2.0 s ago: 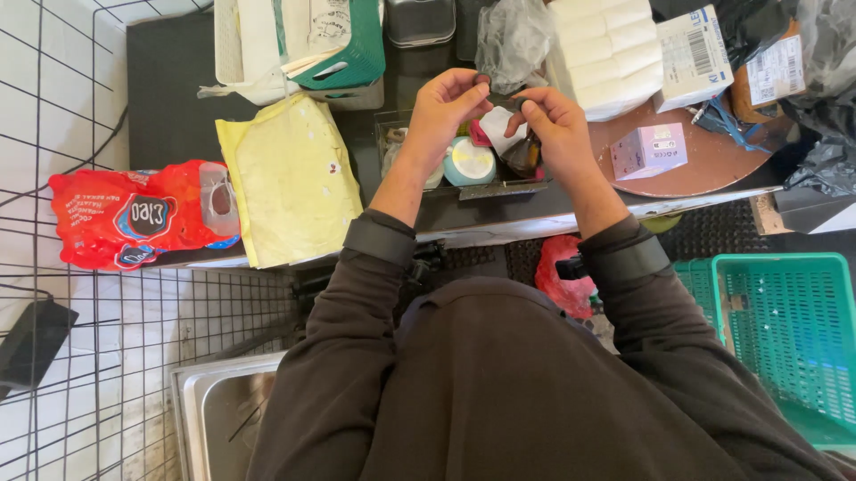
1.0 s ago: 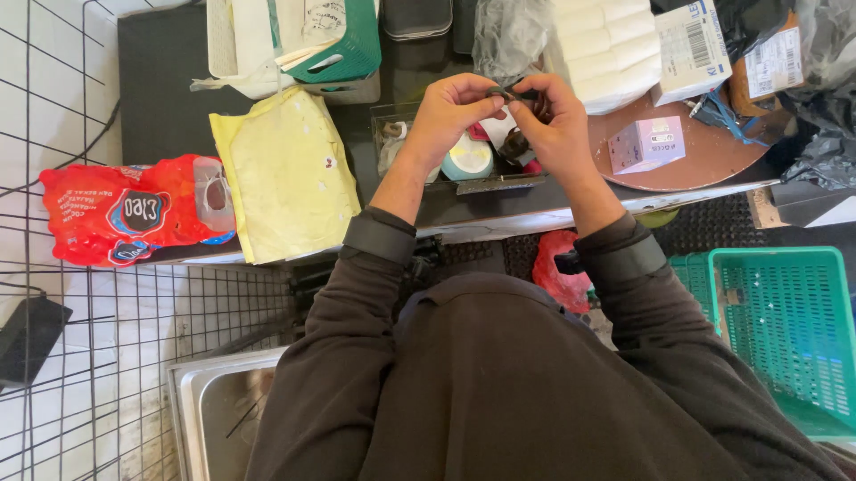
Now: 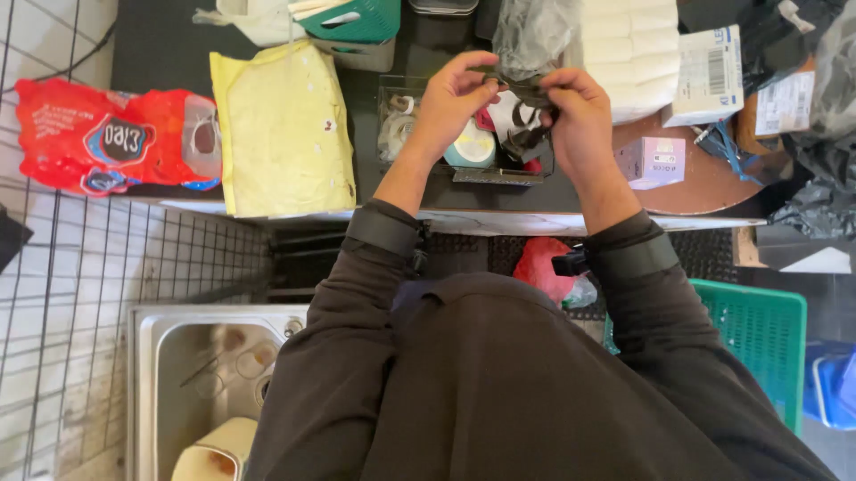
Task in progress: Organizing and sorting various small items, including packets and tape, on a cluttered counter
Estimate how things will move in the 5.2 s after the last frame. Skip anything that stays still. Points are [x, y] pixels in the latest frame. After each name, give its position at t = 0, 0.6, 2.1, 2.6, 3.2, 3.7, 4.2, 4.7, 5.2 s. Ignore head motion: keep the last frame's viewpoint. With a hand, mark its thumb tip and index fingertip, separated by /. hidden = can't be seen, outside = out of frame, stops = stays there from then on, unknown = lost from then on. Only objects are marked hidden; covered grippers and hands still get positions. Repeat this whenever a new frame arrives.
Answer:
black strap: [519, 88] [445, 136] [327, 445] outside outside outside outside hidden hidden
left hand: [493, 89]/[496, 66] [454, 135]/[452, 129] [331, 476]/[315, 472] outside outside outside outside [335, 278]/[305, 269] [372, 159]/[363, 143]
right hand: [550, 94]/[548, 81] [475, 143]/[468, 123] outside outside outside outside outside [371, 251]/[346, 232] [411, 166]/[404, 148]

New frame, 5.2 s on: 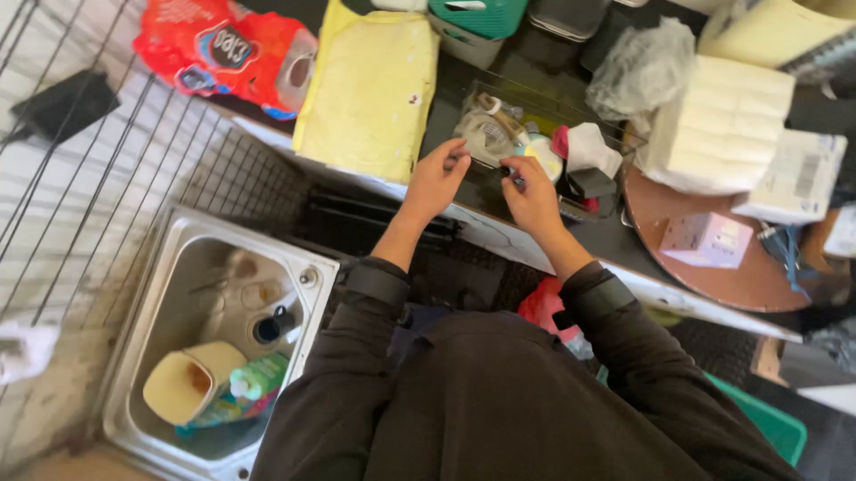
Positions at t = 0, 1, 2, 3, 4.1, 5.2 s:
clear tape roll: [487, 136] [552, 123] [599, 98] [632, 103] [666, 159] [668, 152]
crumpled clear plastic strip: [473, 130] [530, 101] [567, 108] [560, 107] [521, 61] [506, 60]
left hand: [466, 159]/[461, 139] [506, 115]/[507, 98] [518, 102]/[521, 102] [524, 94]/[537, 94] [530, 70]/[533, 65] [522, 78]/[515, 66]
right hand: [503, 183]/[503, 160] [570, 123]/[563, 129] [626, 110]/[609, 95] [647, 115]/[631, 101] [666, 175]/[659, 171] [621, 156]/[632, 146]

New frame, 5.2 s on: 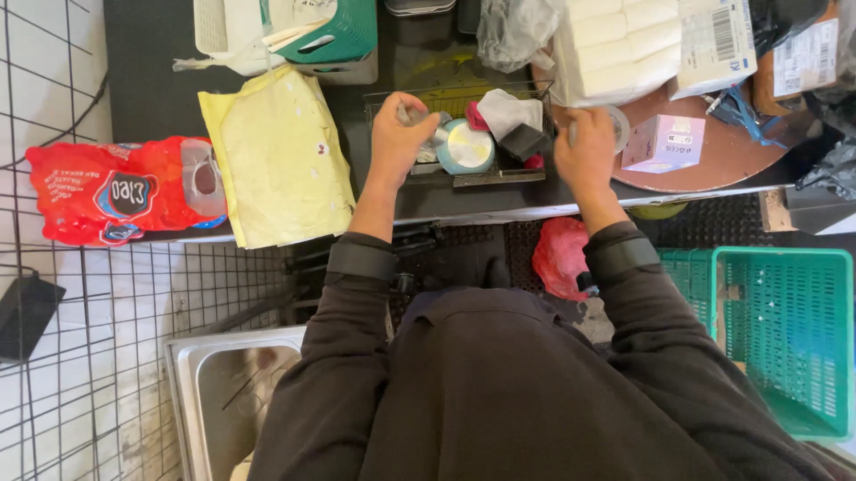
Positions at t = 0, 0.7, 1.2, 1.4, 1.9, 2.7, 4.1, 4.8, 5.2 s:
crumpled clear plastic strip: [409, 115] [408, 187] [390, 203] [390, 202] [370, 201] [388, 205] [419, 206] hidden hidden
pink item with white wrapper: [503, 114] [466, 116] [513, 87] [535, 80] [531, 119] [524, 112] stops
small black box: [523, 142] [523, 142] [523, 142] [523, 142] [523, 142] [469, 151] [565, 176] [568, 159] [568, 159]
small red-capped bottle: [534, 162] [534, 162] [534, 162] [534, 162] [534, 162] hidden [585, 164] [576, 154] [576, 154]
light blue bowl: [465, 147] [465, 147] [465, 147] [465, 147] [465, 147] [465, 147] [453, 155] [346, 97] [246, 132]
wooden-handled tool: [392, 136] [392, 136] [392, 136] [392, 136] [392, 136] [370, 156] hidden hidden [247, 193]
left hand: [433, 118]/[422, 109] [389, 146]/[393, 143] [377, 158]/[364, 154] [366, 164]/[358, 162] [335, 175]/[332, 162] [382, 142]/[369, 132] [408, 154]/[413, 142] [389, 132]/[382, 106] [349, 153]/[342, 135]
right hand: [564, 132]/[570, 118] [481, 127]/[480, 111] [522, 83]/[530, 73] [550, 74]/[553, 61] [541, 144]/[529, 131] [475, 143]/[506, 129] [564, 203]/[568, 187] [510, 140]/[506, 133] [437, 165]/[447, 117]

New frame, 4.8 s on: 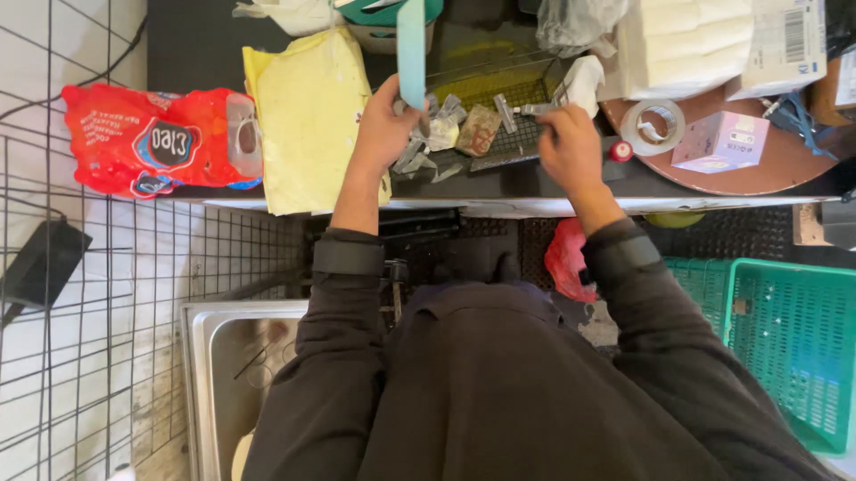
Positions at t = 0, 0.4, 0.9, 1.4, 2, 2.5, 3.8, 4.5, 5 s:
light blue bowl: [412, 51] [179, 78] [131, 57] [335, 46] [216, 141] [115, 242] [174, 215] [152, 247] [170, 243]
wooden-handled tool: hidden [287, 136] [264, 122] [395, 111] [279, 191] [191, 291] [242, 273] [234, 297] [257, 289]
small brown patterned case: [477, 130] [460, 128] [511, 99] [548, 191] [531, 168] hidden hidden hidden hidden
bunch of small silver packets: [435, 131] [435, 131] [435, 131] [435, 131] [435, 131] [396, 129] [384, 132] [389, 140] [406, 135]
left hand: [424, 106]/[420, 78] [382, 122]/[376, 103] [371, 114]/[365, 98] [418, 102]/[415, 82] [380, 162]/[376, 141] [349, 197]/[349, 184] [356, 195]/[356, 183] [352, 195]/[352, 186] [362, 189]/[361, 179]
right hand: [546, 129]/[544, 121] [463, 147]/[480, 99] [520, 96]/[534, 74] [553, 193]/[564, 174] [556, 138]/[560, 128] [444, 129]/[426, 94] [424, 119]/[405, 110] [402, 110]/[401, 105] [444, 132]/[444, 114]

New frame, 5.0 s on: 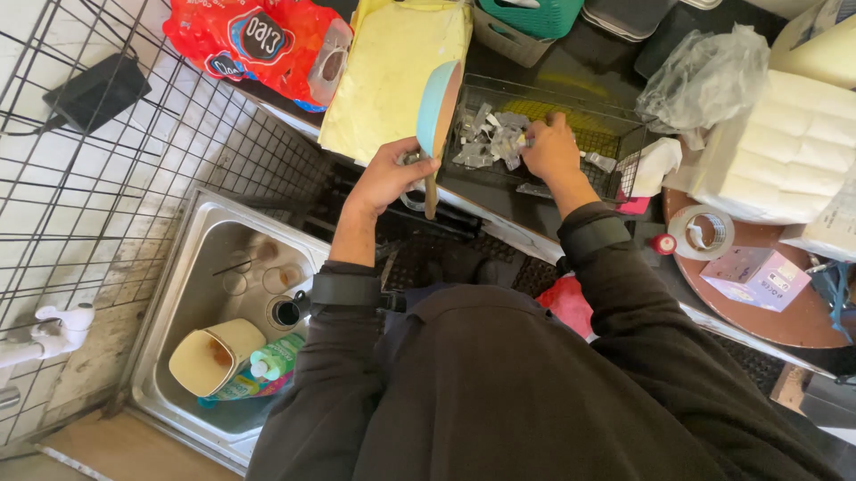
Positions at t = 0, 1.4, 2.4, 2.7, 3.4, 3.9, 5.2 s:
light blue bowl: [439, 108] [436, 105] [447, 100] [450, 100] [452, 95] [437, 95] [446, 93]
wooden-handled tool: [431, 195] [428, 188] [436, 184] [438, 185] [442, 179] [430, 181] [437, 178]
bunch of small silver packets: [490, 138] [465, 139] [485, 134] [485, 134] [493, 135] [490, 140] [487, 142]
small silver packet: [576, 152] [576, 152] [576, 152] [565, 160] [525, 126] hidden hidden
small silver packet: [599, 162] [599, 162] [599, 162] [574, 153] [520, 134] hidden hidden
left hand: [437, 165]/[439, 156] [435, 157]/[437, 149] [444, 158]/[446, 149] [447, 155]/[448, 148] [451, 149]/[452, 144] [439, 149]/[441, 137] [446, 149]/[446, 144]
right hand: [522, 152]/[530, 136] [481, 125]/[480, 121] [520, 120]/[513, 106] [574, 165]/[581, 159] [522, 148]/[534, 131] [538, 157]/[533, 131] [549, 140]/[563, 125]

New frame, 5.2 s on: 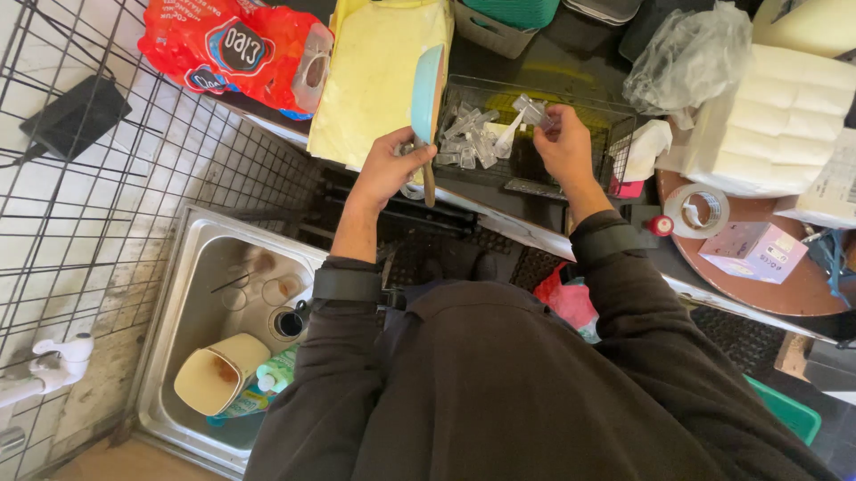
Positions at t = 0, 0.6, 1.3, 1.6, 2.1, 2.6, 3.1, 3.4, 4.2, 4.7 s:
small red-capped bottle: [661, 224] [661, 224] [661, 224] [661, 224] [661, 224] [661, 224] [661, 224] [661, 224] [661, 224] [650, 205]
light blue bowl: [428, 94] [430, 95] [423, 96] [425, 93] [434, 89] [460, 81] [467, 72] [458, 71] [427, 72] [483, 72]
wooden-handled tool: [428, 180] [431, 181] [424, 182] [427, 181] [428, 177] [445, 169] [451, 164] [445, 162] [417, 163] [459, 162]
small brown patterned case: [570, 221] [570, 221] [570, 221] [570, 221] [570, 221] [570, 221] [572, 214] [573, 161] [507, 129] [507, 129]
left hand: [434, 150]/[433, 145] [436, 150]/[434, 147] [428, 150]/[428, 143] [432, 147]/[432, 142] [437, 146]/[437, 140] [457, 136]/[460, 126] [462, 132]/[464, 125] [455, 127]/[457, 118] [426, 126]/[427, 121] [474, 127]/[477, 119]
right hand: [537, 129]/[549, 113] [502, 124]/[509, 105] [515, 137]/[517, 132] [490, 153]/[492, 141] [566, 127]/[563, 119] [615, 211]/[618, 204] [555, 230]/[600, 210] [554, 188]/[604, 141] [520, 133]/[530, 110] [643, 211]/[651, 203]

